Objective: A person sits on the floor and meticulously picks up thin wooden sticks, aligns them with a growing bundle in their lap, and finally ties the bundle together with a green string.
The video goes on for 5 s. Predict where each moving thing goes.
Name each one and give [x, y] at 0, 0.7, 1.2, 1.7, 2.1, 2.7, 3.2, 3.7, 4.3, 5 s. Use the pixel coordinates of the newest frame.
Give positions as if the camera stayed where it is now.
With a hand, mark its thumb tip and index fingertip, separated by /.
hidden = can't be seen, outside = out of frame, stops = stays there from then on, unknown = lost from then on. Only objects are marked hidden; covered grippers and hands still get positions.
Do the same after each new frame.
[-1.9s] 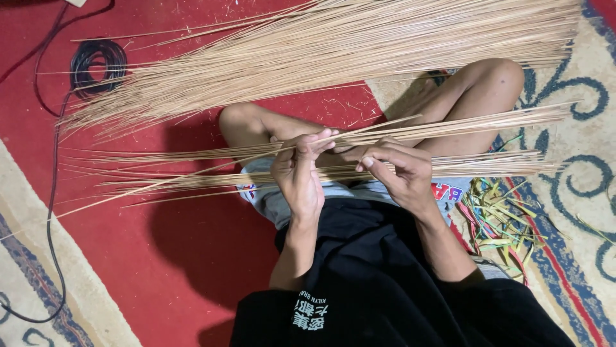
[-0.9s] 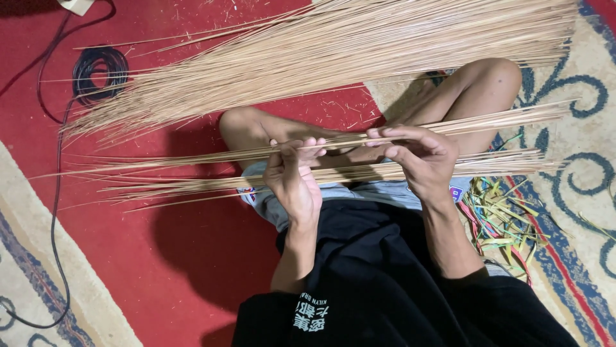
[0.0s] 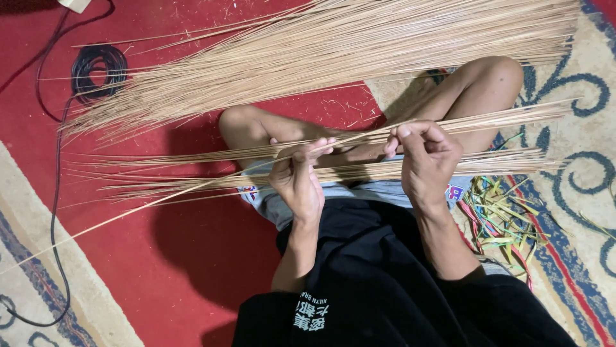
single thin wooden stick: [207, 184] [218, 176] [214, 176] [212, 171] [207, 175] [206, 170] [213, 185] [215, 183] [204, 178] [201, 183]
left hand: [298, 150]/[314, 148] [294, 152]/[310, 148] [300, 151]/[316, 148] [292, 148]/[309, 144] [288, 148]/[303, 142] [286, 147]/[301, 144] [306, 151]/[318, 148] [301, 152]/[312, 146] [288, 146]/[301, 142] [287, 147]/[300, 142]
right hand: [404, 125]/[399, 132] [393, 145]/[394, 114] [369, 145]/[364, 154] [397, 129]/[390, 134] [401, 129]/[391, 112] [423, 121]/[396, 116] [412, 113]/[401, 122] [392, 128]/[385, 134] [364, 157]/[363, 166] [379, 128]/[382, 92]

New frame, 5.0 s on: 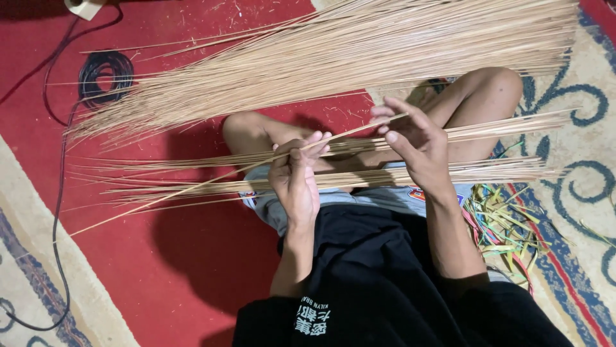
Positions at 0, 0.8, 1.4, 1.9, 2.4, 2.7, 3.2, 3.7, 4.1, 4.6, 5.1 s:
single thin wooden stick: [207, 183] [206, 174] [201, 193] [203, 175] [199, 138] [198, 143] [211, 159] [223, 160] [229, 166] [223, 136] [226, 116]
left hand: [292, 150]/[305, 144] [306, 150]/[320, 147] [316, 152]/[332, 150] [314, 147]/[328, 148] [318, 150]/[333, 153] [308, 151]/[323, 152] [312, 144]/[331, 137] [369, 144]/[372, 139] [324, 132]/[325, 136] [350, 143]/[348, 139] [273, 132]/[275, 110]
right hand: [384, 132]/[387, 97] [382, 131]/[384, 131] [397, 120]/[391, 122] [383, 126]/[385, 134] [380, 149]/[381, 155] [419, 106]/[416, 132] [390, 138]/[384, 134] [386, 138]/[383, 137] [392, 135]/[387, 132] [419, 120]/[412, 121] [451, 111]/[442, 114]

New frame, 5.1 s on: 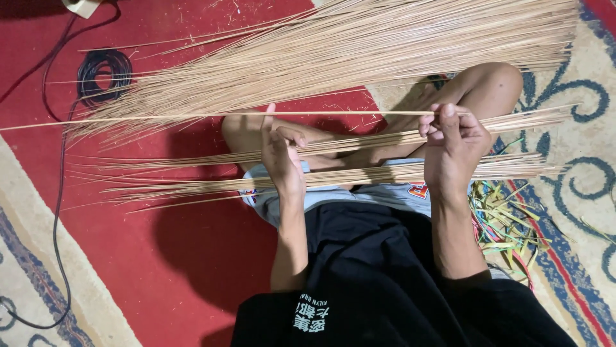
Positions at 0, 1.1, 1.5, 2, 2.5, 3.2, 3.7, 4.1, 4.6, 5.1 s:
single thin wooden stick: [221, 115] [232, 149] [227, 146] [224, 158] [225, 158] [226, 165] [225, 170] [224, 173] [230, 143] [229, 112]
left hand: [270, 131]/[272, 108] [326, 133]/[346, 129] [341, 137]/[361, 137] [334, 142]/[355, 140] [331, 142]/[353, 140] [338, 140]/[358, 134] [337, 138]/[356, 132] [335, 139]/[352, 129] [331, 137]/[346, 133] [319, 130]/[328, 124]
right hand: [449, 107]/[440, 110] [417, 117]/[415, 119] [381, 139]/[376, 136] [398, 138]/[385, 139] [388, 147]/[386, 141] [382, 143]/[378, 150] [385, 146]/[385, 153] [375, 161]/[379, 167] [432, 112]/[423, 114] [468, 103]/[456, 105]

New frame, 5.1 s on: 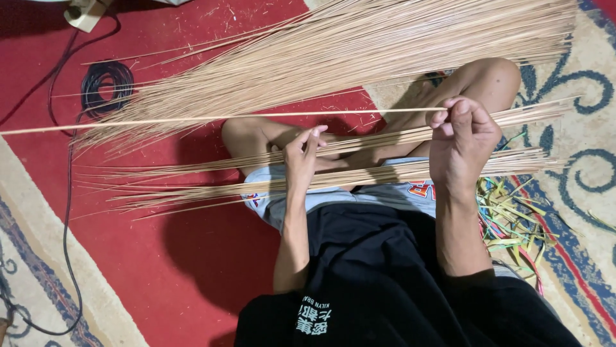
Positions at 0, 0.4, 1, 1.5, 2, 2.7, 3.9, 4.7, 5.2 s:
single thin wooden stick: [226, 117] [234, 111] [239, 134] [266, 88] [285, 61] [234, 170] [216, 192] [220, 176] [220, 167]
left hand: [317, 132]/[326, 125] [293, 147]/[268, 120] [278, 127]/[297, 142] [256, 127]/[273, 132] [326, 134]/[299, 104] [327, 142]/[350, 145] [317, 156]/[341, 158] [303, 148]/[330, 149] [309, 146]/[335, 149]
right hand: [464, 99]/[452, 102] [483, 101]/[470, 100] [438, 116]/[428, 113] [495, 96]/[477, 100] [517, 95]/[500, 97] [409, 124]/[389, 127] [419, 117]/[407, 128] [412, 126]/[409, 101] [385, 143]/[391, 128]

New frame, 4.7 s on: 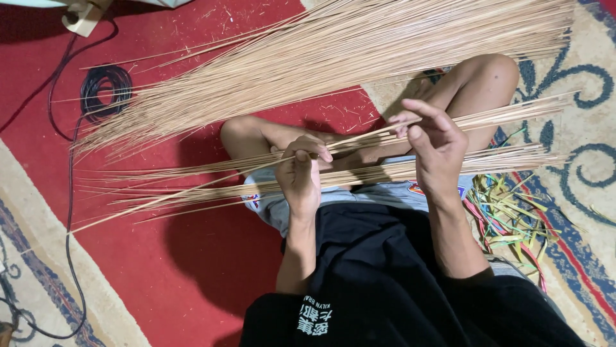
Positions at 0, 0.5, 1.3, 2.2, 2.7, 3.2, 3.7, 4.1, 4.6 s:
single thin wooden stick: [217, 180] [216, 171] [217, 175] [230, 168] [241, 159] [252, 147] [278, 147] hidden hidden
left hand: [298, 150]/[326, 151] [305, 148]/[331, 150] [308, 145]/[333, 149] [332, 140]/[350, 137] [310, 136]/[329, 133] [291, 134]/[307, 129] [289, 141]/[299, 136] [312, 151]/[329, 159] [329, 154]/[331, 147]
right hand: [408, 126]/[405, 101] [382, 143]/[388, 128] [393, 132]/[375, 135] [390, 131]/[381, 129] [434, 108]/[422, 122] [420, 113]/[419, 112] [408, 130]/[411, 128] [409, 135]/[408, 138] [401, 139]/[394, 132]

